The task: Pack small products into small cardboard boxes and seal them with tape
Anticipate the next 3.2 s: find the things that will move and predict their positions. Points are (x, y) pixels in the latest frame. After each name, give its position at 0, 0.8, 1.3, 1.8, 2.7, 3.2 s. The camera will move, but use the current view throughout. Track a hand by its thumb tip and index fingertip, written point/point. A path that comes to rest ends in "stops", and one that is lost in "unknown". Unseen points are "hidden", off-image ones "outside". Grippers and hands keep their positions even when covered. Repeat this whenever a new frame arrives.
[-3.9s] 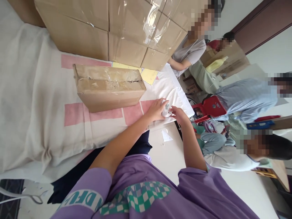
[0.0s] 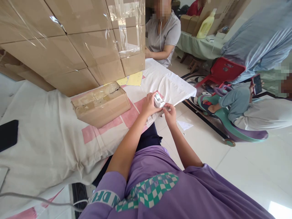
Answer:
right hand: (164, 108)/(163, 106) (164, 107)/(164, 109) (167, 107)/(168, 110) (164, 105)/(165, 109) (164, 106)/(167, 110) (168, 119)/(168, 123)

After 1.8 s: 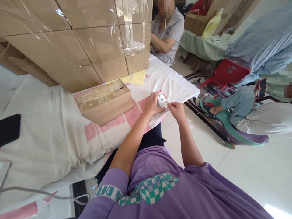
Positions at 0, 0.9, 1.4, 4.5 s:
left hand: (165, 109)/(161, 93) (165, 109)/(162, 95) (165, 106)/(162, 92) (122, 85)/(118, 81)
right hand: (168, 105)/(169, 110) (168, 106)/(170, 110) (171, 119)/(171, 124) unknown

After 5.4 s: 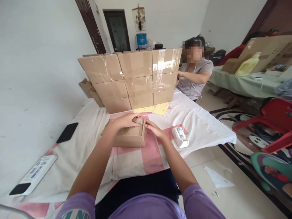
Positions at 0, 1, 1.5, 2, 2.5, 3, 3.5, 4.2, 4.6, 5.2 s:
small taped cardboard box: (126, 133) (122, 133) (128, 129) (127, 130) (131, 127) (132, 127) (132, 126) (131, 125) (131, 124) (134, 123)
left hand: (141, 125)/(143, 117) (138, 117)/(138, 120) (142, 111)/(144, 113) (140, 117)/(141, 120) (143, 119)/(143, 123) (142, 120)/(144, 122) (141, 124)/(143, 125) (147, 138)/(146, 124) (148, 135)/(147, 126) (141, 135)/(141, 131)
right hand: (145, 125)/(140, 122) (142, 126)/(140, 125) (148, 123)/(144, 117) (141, 123)/(142, 123) (141, 127)/(143, 128) (141, 130)/(143, 127) (141, 129)/(144, 129) (142, 128)/(142, 127) (143, 129)/(143, 128) (142, 135)/(152, 120)

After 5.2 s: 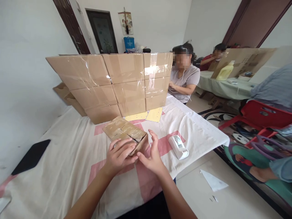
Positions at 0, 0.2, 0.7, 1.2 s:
small taped cardboard box: (125, 136) (124, 136) (169, 116) (177, 101)
left hand: (135, 153)/(135, 148) (128, 158)/(130, 148) (114, 148)/(117, 143) (120, 145)/(121, 145)
right hand: (137, 153)/(147, 133) (130, 161)/(144, 132) (173, 134)/(193, 115) (176, 108)/(188, 98)

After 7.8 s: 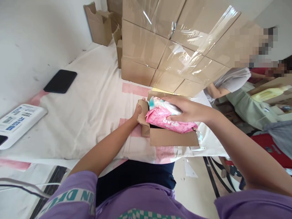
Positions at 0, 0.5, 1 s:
pink pack of wet wipes: (169, 118) (159, 122) (168, 124)
right hand: (168, 119)/(157, 99) (163, 128)/(153, 118) (209, 131)/(194, 120)

